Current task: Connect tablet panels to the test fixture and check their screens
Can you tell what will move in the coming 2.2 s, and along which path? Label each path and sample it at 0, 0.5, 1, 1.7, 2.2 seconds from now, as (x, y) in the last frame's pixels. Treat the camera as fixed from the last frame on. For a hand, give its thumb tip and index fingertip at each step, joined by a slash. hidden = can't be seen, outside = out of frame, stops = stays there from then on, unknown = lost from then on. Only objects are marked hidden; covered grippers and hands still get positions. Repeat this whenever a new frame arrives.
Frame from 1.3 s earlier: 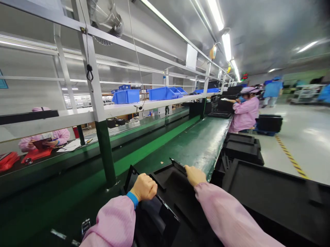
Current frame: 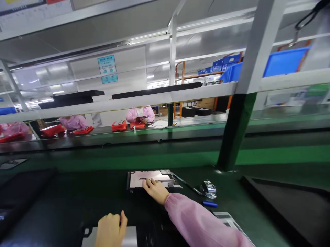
tablet panel with silver back: (116, 237) (123, 240) (116, 238) (141, 239) (154, 229)
tablet panel with silver back: (152, 180) (153, 183) (164, 181) stops
orange test fixture ribbon cable: hidden hidden hidden (212, 225) (205, 218)
left hand: (121, 210)/(121, 229) (124, 211)/(123, 228) (116, 217)/(113, 236) (145, 206)/(141, 223) (156, 207)/(151, 204)
right hand: (147, 188)/(143, 183) (146, 205)/(146, 189) (197, 242)/(179, 228) (194, 220)/(187, 219) (204, 237)/(189, 201)

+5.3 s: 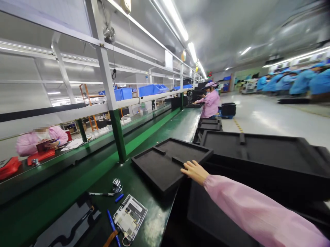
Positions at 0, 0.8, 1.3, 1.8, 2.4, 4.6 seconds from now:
blue pen: (113, 228) (113, 228) (113, 228) (113, 228) (113, 228) (137, 218)
orange test fixture ribbon cable: hidden hidden hidden hidden outside (112, 236)

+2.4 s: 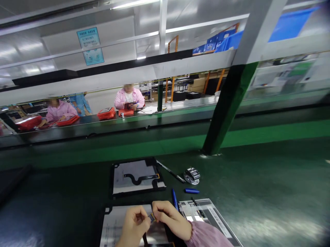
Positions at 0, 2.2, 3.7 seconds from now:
tablet panel with silver back: (134, 228) (138, 232) (129, 204)
blue pen: (175, 200) (215, 223) (208, 215)
orange test fixture ribbon cable: (154, 217) (172, 206) (172, 206)
left hand: (153, 218)/(144, 224) (107, 208)/(104, 206) (86, 193)/(99, 190)
right hand: (151, 211)/(160, 221) (203, 197)/(192, 190) (192, 204)/(190, 198)

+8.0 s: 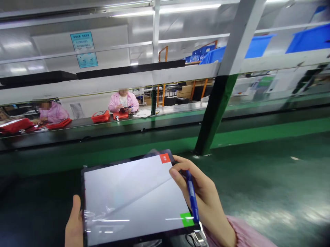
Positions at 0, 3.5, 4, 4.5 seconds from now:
tablet panel with silver back: (138, 200) hidden hidden outside
blue pen: (192, 196) hidden hidden outside

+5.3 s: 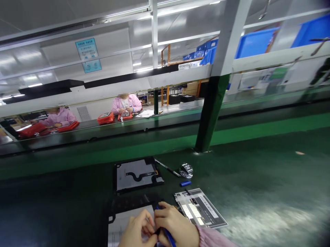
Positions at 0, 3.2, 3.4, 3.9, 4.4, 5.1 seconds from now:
tablet panel with silver back: (131, 201) hidden (134, 218) (136, 212) stops
blue pen: (168, 233) (193, 209) (184, 211) (185, 209) (182, 215) (179, 217)
orange test fixture ribbon cable: hidden (168, 199) (159, 204) (161, 201) (160, 209) (156, 210)
right hand: (164, 236)/(158, 237) (169, 199)/(172, 207) (160, 201)/(165, 211) (161, 197)/(165, 209) (159, 206)/(166, 215) (155, 207)/(162, 220)

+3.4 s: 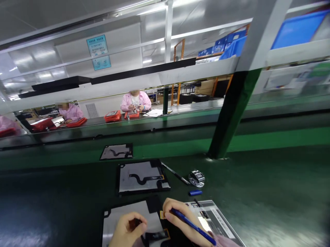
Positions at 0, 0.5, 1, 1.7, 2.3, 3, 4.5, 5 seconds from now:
tablet panel with silver back: (135, 225) (137, 220) (137, 221) (137, 221) (137, 221) (137, 221) hidden (147, 224)
blue pen: (192, 226) (193, 224) (190, 230) (186, 232) (186, 233) (184, 234) (221, 223) (214, 218)
orange test fixture ribbon cable: (163, 215) (166, 211) (164, 220) (160, 220) (161, 221) hidden (175, 216) (175, 216)
left hand: (145, 221)/(146, 220) (155, 209)/(154, 220) (151, 213)/(150, 212) (153, 215)/(154, 222) (153, 217)/(152, 218) (156, 216)/(150, 217) unknown
right hand: (165, 211)/(170, 221) (166, 206)/(170, 219) (164, 215)/(171, 227) (159, 216)/(165, 230) (161, 218)/(168, 231) (162, 218)/(168, 229) (208, 204)/(202, 194) (203, 206)/(194, 200)

